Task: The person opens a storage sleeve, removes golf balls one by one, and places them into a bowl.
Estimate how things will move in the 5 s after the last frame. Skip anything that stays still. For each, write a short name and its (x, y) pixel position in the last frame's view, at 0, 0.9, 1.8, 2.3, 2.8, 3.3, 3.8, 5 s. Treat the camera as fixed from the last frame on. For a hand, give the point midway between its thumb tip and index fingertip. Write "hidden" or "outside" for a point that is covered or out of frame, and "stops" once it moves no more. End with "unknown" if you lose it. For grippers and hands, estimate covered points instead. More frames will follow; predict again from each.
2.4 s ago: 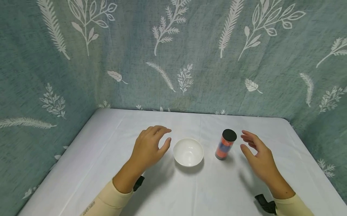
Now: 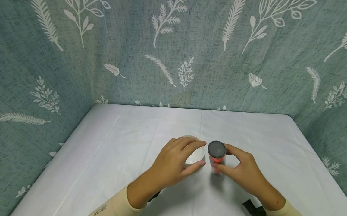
clear plastic storage sleeve: (217, 161) (211, 173) (215, 171) (216, 170) (220, 167) (229, 160) (239, 155) (246, 151)
round black lid: (217, 149) (206, 165) (204, 166) (204, 166) (203, 159) (208, 145) (216, 143) (218, 156)
orange golf ball: (217, 158) (211, 173) (211, 170) (212, 169) (215, 162) (226, 154) (238, 147) (245, 142)
left hand: (201, 152) (207, 165) (204, 166) (204, 166) (203, 158) (207, 145) (214, 144) (214, 156)
right hand: (208, 156) (201, 171) (200, 170) (201, 169) (207, 164) (218, 155) (228, 148) (235, 143)

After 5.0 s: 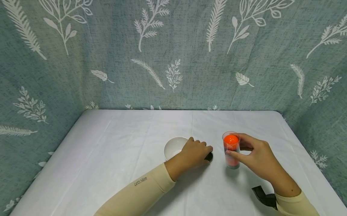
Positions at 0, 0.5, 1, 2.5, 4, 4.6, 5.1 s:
clear plastic storage sleeve: (232, 151) (232, 151) (230, 152) (213, 158) (214, 164) (216, 163) (218, 163)
orange golf ball: (231, 142) (231, 142) (229, 143) (209, 155) (205, 162) stops
left hand: (204, 157) (203, 157) (205, 152) (195, 153) (197, 161) stops
right hand: (222, 143) (221, 143) (220, 144) (202, 156) (198, 161) (201, 161) (202, 161)

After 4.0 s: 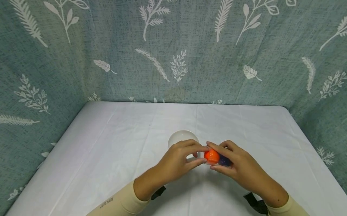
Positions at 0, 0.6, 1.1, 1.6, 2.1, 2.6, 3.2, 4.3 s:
clear plastic storage sleeve: (221, 159) (223, 158) (225, 158) (226, 159) (227, 159) (229, 157) stops
blue golf ball: (224, 160) (227, 159) (229, 158) (229, 159) (230, 159) (231, 157) (230, 155) (228, 155)
right hand: (204, 156) (207, 156) (208, 156) (209, 157) (210, 158) (211, 158) (209, 156) (210, 155)

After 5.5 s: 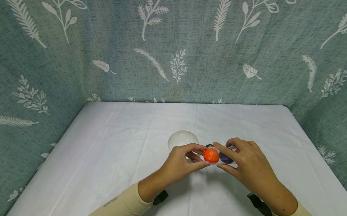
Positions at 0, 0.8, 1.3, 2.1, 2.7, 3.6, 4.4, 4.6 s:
orange golf ball: (211, 155) (213, 155) (212, 156) (209, 156) (206, 155) (190, 144) (187, 148) (186, 149)
left hand: (204, 156) (202, 156) (203, 156) (204, 156) (201, 154) (185, 145) (182, 148) (182, 149)

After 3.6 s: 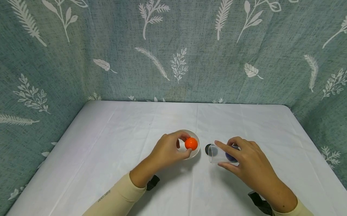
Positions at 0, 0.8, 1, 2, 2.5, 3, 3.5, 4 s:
orange golf ball: (191, 144) (188, 147) (187, 149) stops
blue golf ball: (233, 154) (231, 155) (231, 155) (231, 155) (232, 155) (229, 157) (229, 157) (225, 158)
left hand: (185, 144) (183, 148) (183, 148) (185, 145) (197, 151) (202, 156) (205, 160) (205, 161)

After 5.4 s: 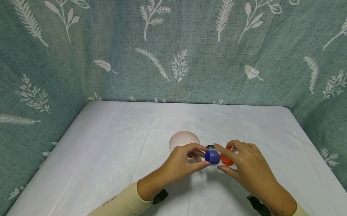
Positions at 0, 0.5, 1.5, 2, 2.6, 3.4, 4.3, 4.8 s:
blue golf ball: (213, 157) (211, 157) (210, 157) (210, 157) (209, 156) (200, 147) (183, 139) (183, 140)
orange golf ball: (228, 157) (227, 158) (226, 158) (226, 157) (225, 157) (221, 155) (232, 156) (237, 149)
left hand: (205, 157) (204, 157) (204, 158) (204, 157) (204, 157) (195, 147) (179, 140) (179, 140)

